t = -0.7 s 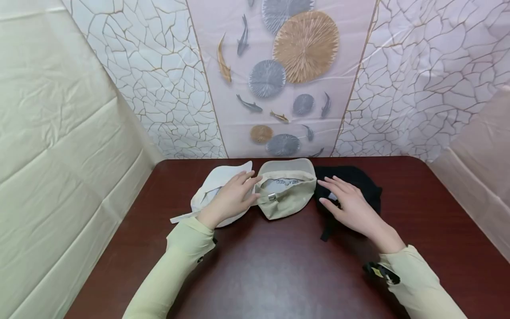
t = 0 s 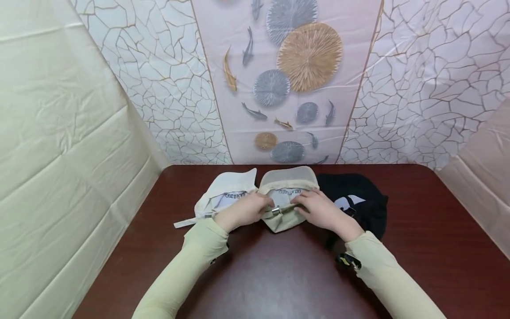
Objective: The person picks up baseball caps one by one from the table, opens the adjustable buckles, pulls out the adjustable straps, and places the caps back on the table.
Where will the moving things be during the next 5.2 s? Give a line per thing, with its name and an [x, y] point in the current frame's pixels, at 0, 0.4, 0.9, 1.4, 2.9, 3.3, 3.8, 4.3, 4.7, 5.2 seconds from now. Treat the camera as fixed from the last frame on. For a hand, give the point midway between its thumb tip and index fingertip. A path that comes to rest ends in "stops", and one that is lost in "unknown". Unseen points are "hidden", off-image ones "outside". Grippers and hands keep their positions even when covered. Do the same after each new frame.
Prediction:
beige baseball cap: [287, 198] [286, 218] [288, 231] [287, 234] [288, 235] [287, 236] [288, 239] [287, 244] stops
left hand: [274, 208] [270, 236] [270, 250] [277, 233] [287, 231] [287, 233] [288, 236] [287, 239] [285, 241] [283, 248]
right hand: [297, 205] [301, 229] [303, 242] [303, 222] [293, 236] [294, 237] [295, 240] [297, 243] [299, 242] [294, 248]

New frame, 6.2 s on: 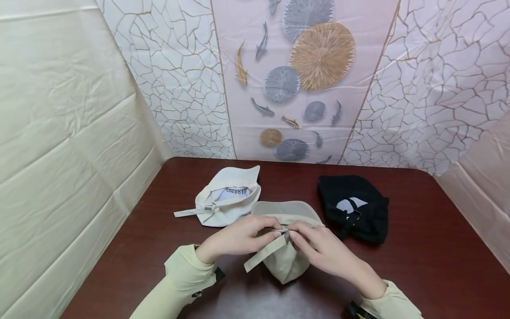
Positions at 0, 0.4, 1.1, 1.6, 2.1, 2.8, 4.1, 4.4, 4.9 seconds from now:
left hand: [285, 235] [285, 238] [282, 244] [286, 247] [282, 246] [284, 248] [285, 257] stops
right hand: [293, 234] [294, 241] [297, 247] [295, 247] [298, 247] [294, 252] [295, 260] [298, 261] [308, 257]

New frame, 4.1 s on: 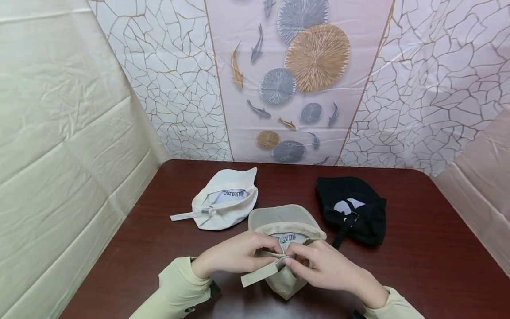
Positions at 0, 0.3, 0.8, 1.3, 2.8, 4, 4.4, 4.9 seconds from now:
right hand: [292, 263] [295, 264] [305, 260] [303, 267] [302, 272] [303, 273] [304, 267] [302, 269]

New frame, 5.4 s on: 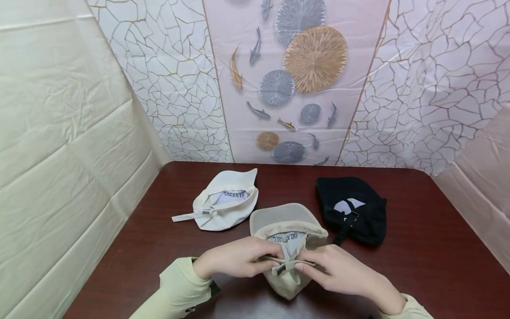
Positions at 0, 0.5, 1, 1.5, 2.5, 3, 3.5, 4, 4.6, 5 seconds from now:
beige baseball cap: [288, 247] [287, 247] [287, 247] [285, 241] [284, 242] [283, 241] [292, 229] [290, 209] [291, 204] [292, 204]
left hand: [282, 265] [285, 263] [282, 264] [260, 255] [260, 264] [263, 258] [271, 240] [276, 221] [278, 216] [279, 216]
right hand: [305, 268] [296, 270] [300, 268] [325, 258] [301, 285] [317, 247] [313, 239] [311, 218] [311, 212] [312, 212]

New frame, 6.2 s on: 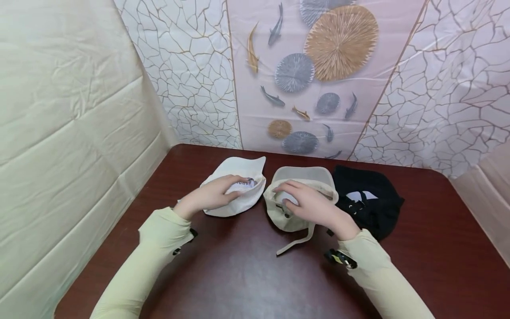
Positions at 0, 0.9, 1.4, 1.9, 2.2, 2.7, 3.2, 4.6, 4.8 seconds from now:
white baseball cap: [234, 187] [232, 187] [233, 208] [234, 226] [235, 227] [237, 224] [239, 224] [239, 232] [239, 232]
left hand: [249, 187] [224, 193] [225, 229] [229, 255] [226, 255] [230, 231] [231, 228] [239, 238] [239, 237]
right hand: [283, 196] [252, 187] [241, 225] [242, 247] [242, 244] [247, 221] [254, 210] [249, 230] [251, 228]

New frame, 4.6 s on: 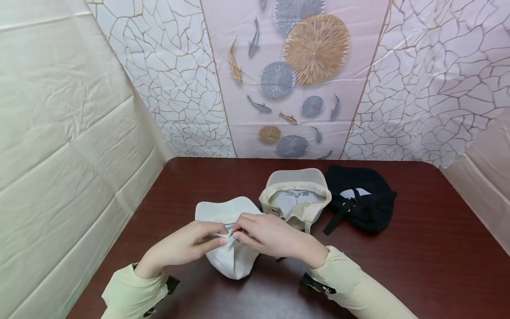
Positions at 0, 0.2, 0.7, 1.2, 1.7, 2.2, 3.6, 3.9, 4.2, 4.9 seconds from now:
left hand: [230, 242] [231, 241] [231, 243] [235, 243] [238, 241] [235, 242] [237, 249] [237, 251] [235, 251] [240, 251]
right hand: [241, 233] [242, 232] [246, 233] [244, 233] [245, 236] [255, 225] [246, 251] [246, 252] [252, 246] [250, 252]

